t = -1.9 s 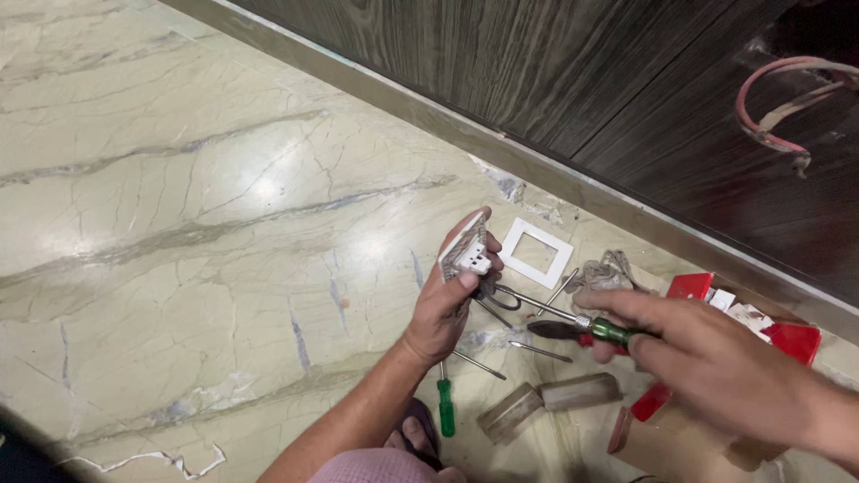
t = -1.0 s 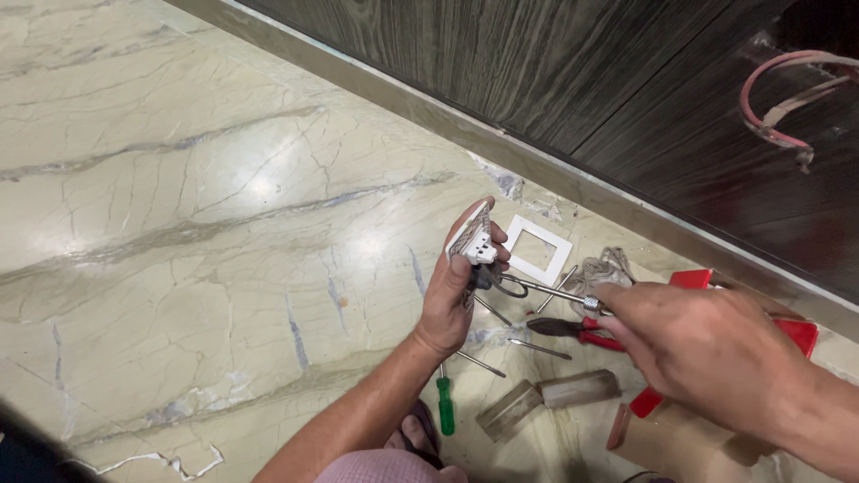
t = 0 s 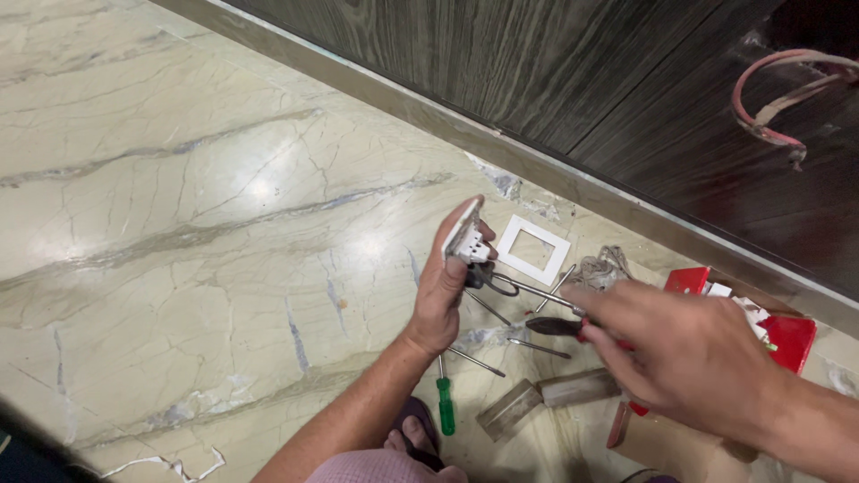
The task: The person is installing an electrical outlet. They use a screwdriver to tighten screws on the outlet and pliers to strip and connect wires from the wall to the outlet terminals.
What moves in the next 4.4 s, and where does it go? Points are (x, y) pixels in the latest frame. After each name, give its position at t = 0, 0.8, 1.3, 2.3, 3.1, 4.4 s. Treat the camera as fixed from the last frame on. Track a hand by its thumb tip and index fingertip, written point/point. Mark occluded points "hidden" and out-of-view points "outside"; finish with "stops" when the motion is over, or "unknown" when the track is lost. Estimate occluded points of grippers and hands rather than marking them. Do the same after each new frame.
white electrical outlet with black wire loop: (470, 248) (463, 243) (461, 251) (481, 261) (478, 237) (459, 231)
large screwdriver with dark green handle: (580, 309) (584, 305) (577, 293) (604, 291) (596, 304) (582, 291)
left hand: (453, 259)/(476, 198) (447, 268)/(467, 197) (435, 265)/(465, 203) (438, 257)/(488, 204) (445, 239)/(489, 191) (435, 243)/(457, 182)
right hand: (600, 340)/(579, 297) (601, 321)/(591, 295) (625, 325)/(584, 285) (631, 308)/(649, 293) (623, 330)/(588, 291) (593, 315)/(613, 301)

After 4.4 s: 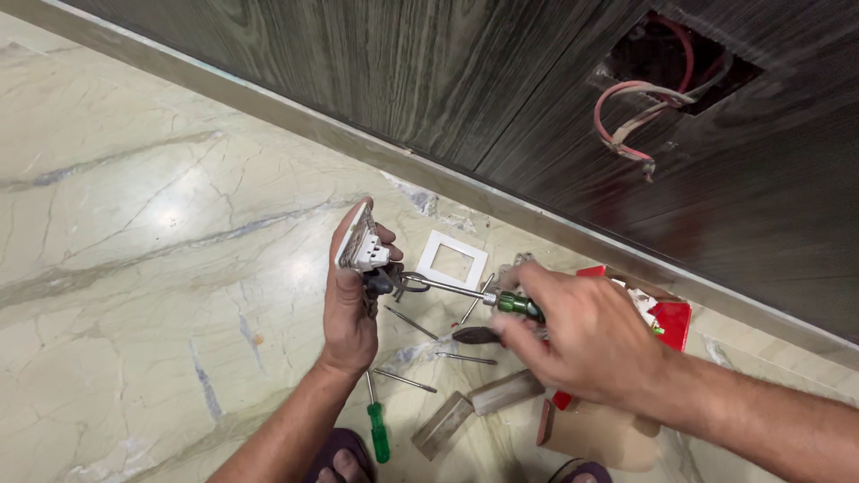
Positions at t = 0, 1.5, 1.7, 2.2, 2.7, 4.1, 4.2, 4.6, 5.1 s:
white electrical outlet with black wire loop: (368, 255) (374, 261) (374, 260) (377, 264) (377, 265) (376, 280) (378, 285) (388, 305) (378, 314)
large screwdriver with dark green handle: (493, 299) (496, 295) (497, 301) (499, 296) (496, 298) (495, 309) (515, 312) (531, 289) (532, 296)
left hand: (341, 271)/(364, 206) (350, 279)/(366, 217) (353, 282)/(367, 217) (356, 286)/(368, 221) (355, 289)/(370, 220) (336, 279)/(381, 235) (320, 273)/(389, 239) (317, 269)/(418, 252) (326, 269)/(409, 267)
right hand: (503, 320)/(521, 305) (527, 311)/(521, 289) (516, 318)/(540, 326) (510, 321)/(519, 282) (507, 318)/(510, 280) (532, 330)/(516, 303) (533, 322)/(528, 292) (541, 308)/(543, 270) (541, 318)/(546, 285)

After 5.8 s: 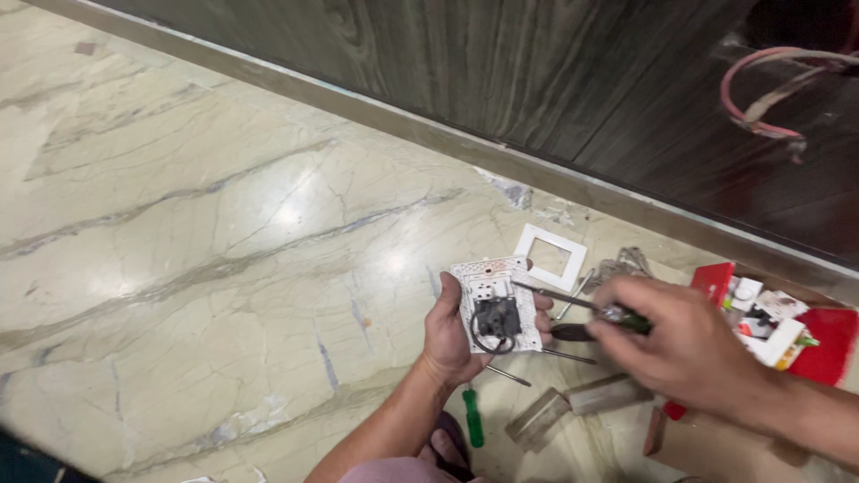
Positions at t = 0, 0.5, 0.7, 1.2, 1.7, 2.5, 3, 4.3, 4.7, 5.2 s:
white electrical outlet with black wire loop: (495, 306) (537, 310) (540, 312) (518, 299) (488, 287) (489, 290) (493, 284) (482, 283) stops
large screwdriver with dark green handle: (601, 311) (571, 349) (580, 346) (620, 278) (617, 340) (610, 342) (608, 341) (590, 330) stops
left hand: (439, 268)/(526, 266) (484, 273)/(555, 276) (487, 278)/(554, 276) (457, 265)/(544, 261) (429, 266)/(509, 246) (432, 270)/(519, 264) (461, 300)/(498, 246) (465, 297)/(486, 246) (468, 297)/(483, 242) (468, 298)/(483, 251)
right hand: (585, 326)/(586, 319) (576, 347)/(559, 320) (579, 344)/(572, 326) (635, 306)/(607, 277) (639, 365)/(603, 321) (637, 348)/(605, 331) (636, 337)/(601, 326) (610, 344)/(581, 304) (602, 322)/(578, 322) (596, 338)/(560, 326)

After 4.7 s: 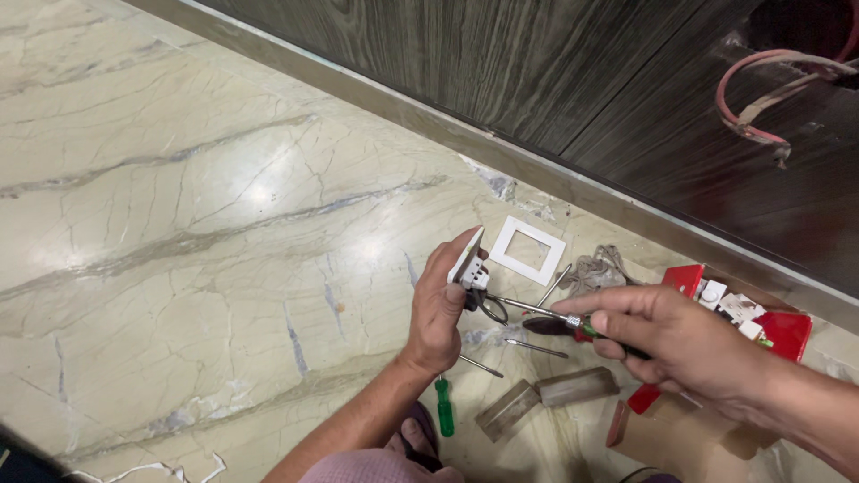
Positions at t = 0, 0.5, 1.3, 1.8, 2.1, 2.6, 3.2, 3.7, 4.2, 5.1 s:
white electrical outlet with black wire loop: (471, 271) (471, 273) (475, 272) (469, 266) (469, 266) (471, 268) (471, 272) (428, 280) (443, 288) (481, 306)
large screwdriver with dark green handle: (576, 322) (570, 325) (569, 323) (565, 326) (564, 328) (564, 329) (551, 327) (591, 319) (581, 333) (541, 312)
left hand: (459, 285)/(475, 230) (458, 286)/(473, 239) (467, 281)/(476, 237) (457, 280)/(471, 227) (460, 280)/(472, 229) (460, 281)/(472, 235) (465, 279)/(469, 238) (378, 262)/(445, 241) (385, 260)/(465, 244) (432, 266)/(507, 268)
right hand: (590, 317)/(565, 316) (582, 332)/(546, 319) (596, 360)/(556, 306) (576, 344)/(556, 316) (575, 350)/(550, 315) (574, 354)/(557, 325) (617, 401)/(570, 314) (601, 338)/(588, 323) (590, 351)/(581, 325) (526, 333)/(530, 320)

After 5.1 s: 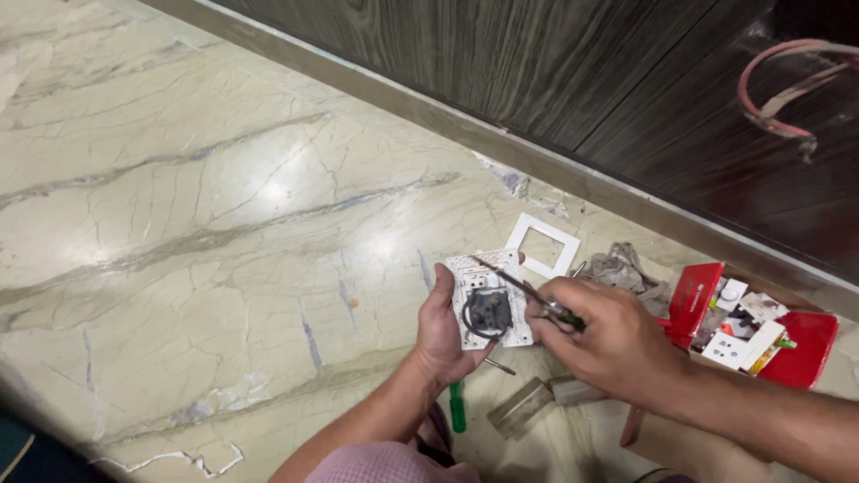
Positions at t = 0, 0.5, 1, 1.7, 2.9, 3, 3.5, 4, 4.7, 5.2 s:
white electrical outlet with black wire loop: (487, 301) (509, 308) (517, 307) (458, 269) (462, 271) (463, 272) (466, 272) stops
large screwdriver with dark green handle: (548, 306) (552, 319) (567, 272) (529, 309) (521, 304) (541, 320) (518, 298) (551, 307) (545, 314) (544, 317)
left hand: (439, 261)/(514, 263) (460, 267)/(527, 271) (480, 279)/(540, 284) (473, 298)/(456, 235) (489, 297)/(436, 243) (492, 300)/(436, 244) (496, 293)/(435, 242) (494, 295)/(436, 243) (493, 298)/(439, 245) (494, 303)/(441, 247)
right hand: (532, 327)/(536, 314) (533, 326)/(532, 310) (552, 290)/(547, 287) (561, 354)/(521, 302) (574, 350)/(530, 302) (536, 334)/(499, 294) (559, 346)/(511, 295) (561, 361)/(519, 293) (549, 336)/(517, 298) (558, 334)/(506, 295)

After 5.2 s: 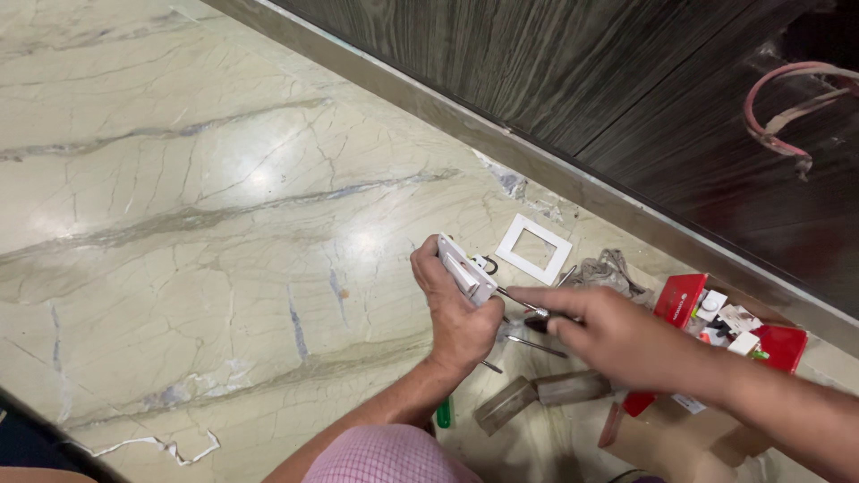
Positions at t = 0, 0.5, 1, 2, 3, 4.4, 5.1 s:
white electrical outlet with black wire loop: (467, 270) (469, 266) (453, 251) (485, 281) (501, 296) (464, 262) (424, 239)
large screwdriver with dark green handle: (542, 313) (549, 306) (547, 322) (538, 295) (547, 308) (523, 284) (496, 272)
left hand: (490, 297)/(441, 238) (492, 292)/(441, 234) (466, 285)/(451, 216) (461, 292)/(526, 257) (485, 307)/(526, 263) (486, 290)/(458, 232) (400, 253)/(398, 189)
right hand: (554, 330)/(505, 289) (552, 341)/(511, 295) (558, 342)/(537, 308) (517, 300)/(524, 289) (530, 311)/(530, 292) (576, 324)/(526, 287) (519, 311)/(480, 251)

